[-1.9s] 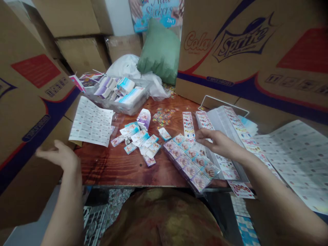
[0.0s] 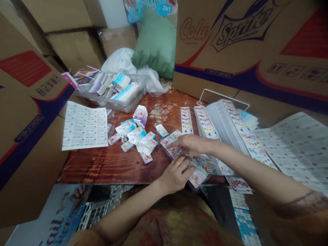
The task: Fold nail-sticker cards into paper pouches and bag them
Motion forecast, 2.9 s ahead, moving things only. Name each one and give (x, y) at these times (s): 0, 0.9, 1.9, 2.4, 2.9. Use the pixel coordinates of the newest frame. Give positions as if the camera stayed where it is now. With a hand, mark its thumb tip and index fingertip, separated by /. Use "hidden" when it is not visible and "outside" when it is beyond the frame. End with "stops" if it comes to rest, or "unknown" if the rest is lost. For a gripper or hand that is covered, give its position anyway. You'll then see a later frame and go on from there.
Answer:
clear bag of nail-sticker pouches: (186, 159) (187, 158) (215, 177) outside outside
left hand: (188, 173)/(194, 168) (175, 167)/(172, 157) (174, 162)/(182, 156) (198, 185)/(194, 178) (203, 186)/(197, 180)
right hand: (183, 151)/(168, 148) (189, 139)/(189, 137) (227, 190)/(222, 156) outside outside

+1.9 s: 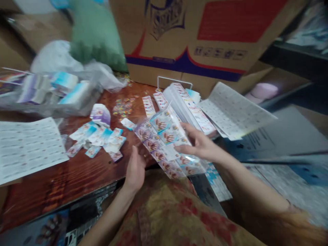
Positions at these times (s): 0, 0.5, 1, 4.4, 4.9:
clear bag of nail-sticker pouches: (168, 143) (271, 216) (253, 229) hidden hidden
left hand: (136, 145)/(146, 139) (167, 158)/(164, 154) (172, 157)/(167, 155) (142, 153)/(140, 150) (50, 142)/(57, 142)
right hand: (177, 149)/(173, 126) (279, 212)/(268, 205) (250, 211)/(251, 213) unknown

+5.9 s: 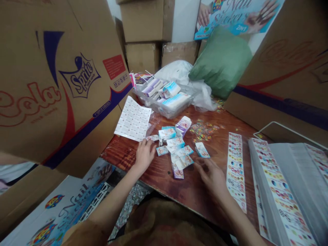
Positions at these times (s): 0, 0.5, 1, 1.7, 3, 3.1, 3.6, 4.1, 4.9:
blue and white paper pouch: (184, 162) (195, 165) (196, 169) (199, 165) (203, 171) stops
purple and white paper pouch: (178, 171) (176, 166) (173, 158) (171, 164) stops
nail-sticker card strip: hidden hidden hidden hidden (265, 196) (257, 197) (234, 200) (229, 198) (225, 198)
left hand: (155, 146)/(154, 144) (178, 179)/(177, 172) (178, 176)/(183, 172) (210, 183)/(213, 181) (261, 192)/(269, 193) (252, 189)/(256, 184) (246, 190)/(242, 194) (234, 196)/(233, 197) (230, 198)/(220, 198)
right hand: (196, 163)/(195, 161) (192, 166)/(195, 161) (221, 166)/(220, 163) (230, 170)/(244, 163) (268, 188)/(260, 174) (262, 189)/(254, 182) (243, 195)/(236, 178) (239, 201)/(229, 186) (225, 203)/(215, 193)

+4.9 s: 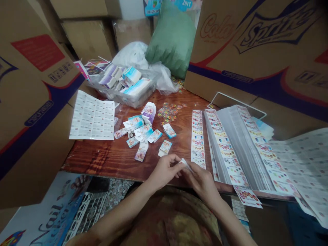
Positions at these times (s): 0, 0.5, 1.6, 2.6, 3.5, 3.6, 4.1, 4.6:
blue and white paper pouch: (165, 148) (167, 149) (164, 158) (184, 141) (171, 144) (170, 143) (166, 145) (159, 156)
nail-sticker card strip: (186, 165) (190, 160) hidden hidden hidden hidden hidden hidden
pile of tiny colorful packets: (170, 111) (170, 111) (170, 111) (171, 115) (178, 129) (178, 129) (178, 136) (175, 139)
left hand: (188, 164)/(183, 166) (160, 152)/(173, 148) (172, 163)/(169, 159) (186, 144)/(182, 143) (172, 147)/(171, 148) (172, 147)/(171, 147) (168, 145)/(169, 149) (163, 155)/(163, 159)
right hand: (185, 169)/(179, 164) (190, 160)/(187, 161) (169, 154)/(166, 159) (166, 119)/(166, 114) (171, 108)/(172, 105) (170, 112)/(169, 109) (172, 132)/(170, 134) (171, 135)/(170, 137)

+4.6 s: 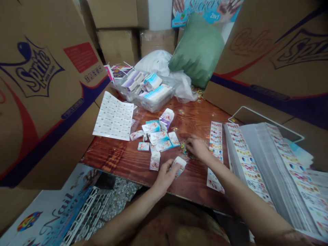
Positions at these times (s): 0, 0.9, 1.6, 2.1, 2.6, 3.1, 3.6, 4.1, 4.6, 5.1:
blue and white paper pouch: (179, 166) (181, 165) (182, 169) (184, 172) (185, 174) (184, 177) (185, 174) (187, 178) (182, 181) (184, 182)
left hand: (180, 164)/(180, 169) (184, 170)/(184, 168) (185, 178)/(183, 160) (184, 181)/(186, 164) (186, 184)/(187, 163) (185, 184)/(187, 166) (192, 185)/(186, 164) (185, 172)/(188, 172) (179, 171)/(179, 165) (180, 172)/(179, 165)
right hand: (187, 144)/(185, 146) (187, 165)/(183, 158) (188, 166)/(186, 166) (190, 170)/(188, 165) (196, 173)/(199, 168) (191, 175)/(188, 167) (195, 171)/(198, 157) (191, 174)/(188, 174) (186, 176)/(185, 175) (188, 176)/(188, 174)

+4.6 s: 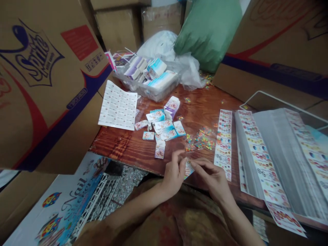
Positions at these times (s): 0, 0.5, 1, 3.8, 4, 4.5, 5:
pink thermos bottle: hidden hidden hidden outside (273, 195) (255, 196) (256, 200)
left hand: (184, 159)/(184, 153) (185, 159)/(185, 153) (181, 157)/(184, 154) outside (294, 224)/(275, 178) (288, 233)/(272, 184) (286, 238)/(285, 192)
right hand: (192, 164)/(191, 162) (194, 164)/(194, 162) (191, 168)/(186, 163) outside (295, 200)/(317, 176) (300, 210)/(286, 175) (325, 211)/(326, 184)

